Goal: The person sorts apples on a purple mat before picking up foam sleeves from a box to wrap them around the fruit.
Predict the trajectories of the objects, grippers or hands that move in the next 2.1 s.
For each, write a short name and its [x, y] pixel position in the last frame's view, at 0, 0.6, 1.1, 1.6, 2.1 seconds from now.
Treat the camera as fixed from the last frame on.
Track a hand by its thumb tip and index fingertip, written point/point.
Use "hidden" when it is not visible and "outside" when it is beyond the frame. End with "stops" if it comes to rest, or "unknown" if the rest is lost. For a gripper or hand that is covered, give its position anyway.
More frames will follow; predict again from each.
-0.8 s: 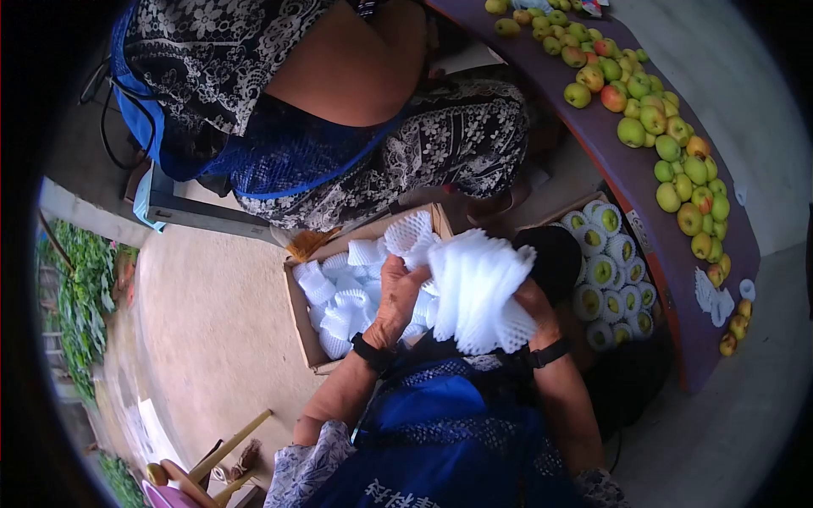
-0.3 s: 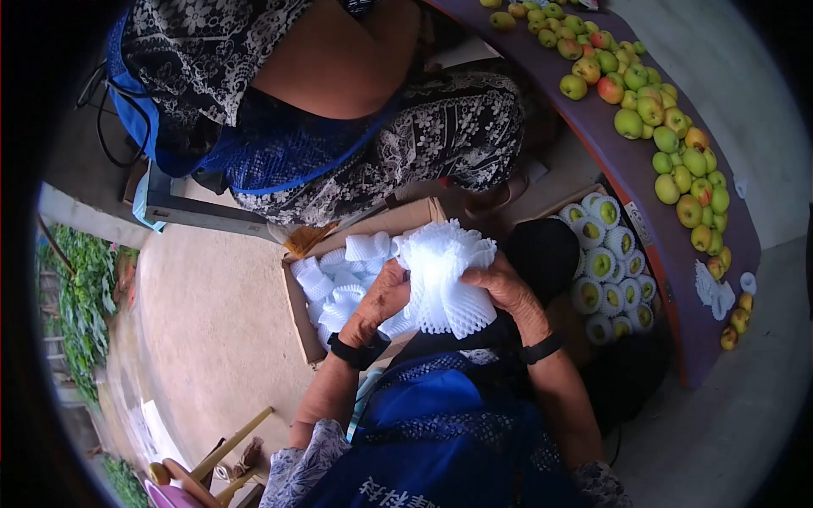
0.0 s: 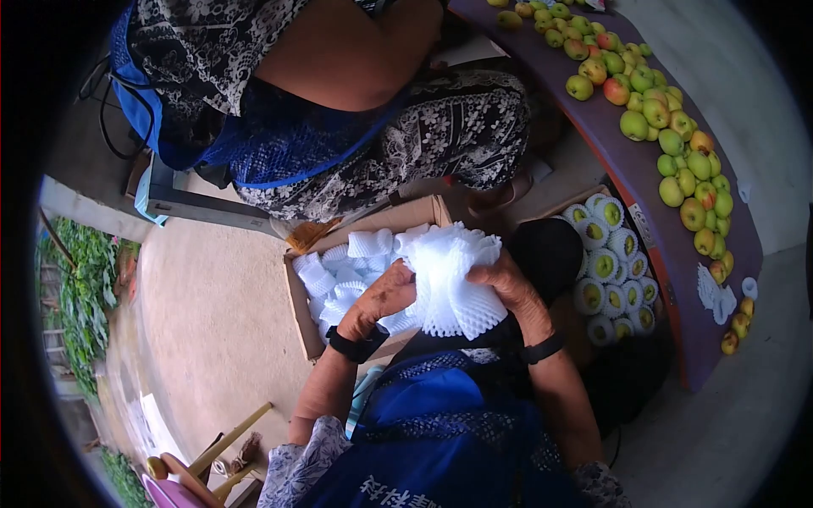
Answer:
stack of white foam sleeves: [453, 278] [462, 261] [466, 250] [486, 232] [519, 215]
left hand: [435, 286]/[445, 266] [465, 290]/[434, 241] [477, 287]/[445, 232] [489, 274]/[466, 214] [523, 257]/[502, 205]
right hand: [469, 273]/[453, 247] [470, 266]/[464, 230] [472, 266]/[463, 234] [495, 256]/[488, 216] [527, 242]/[525, 209]

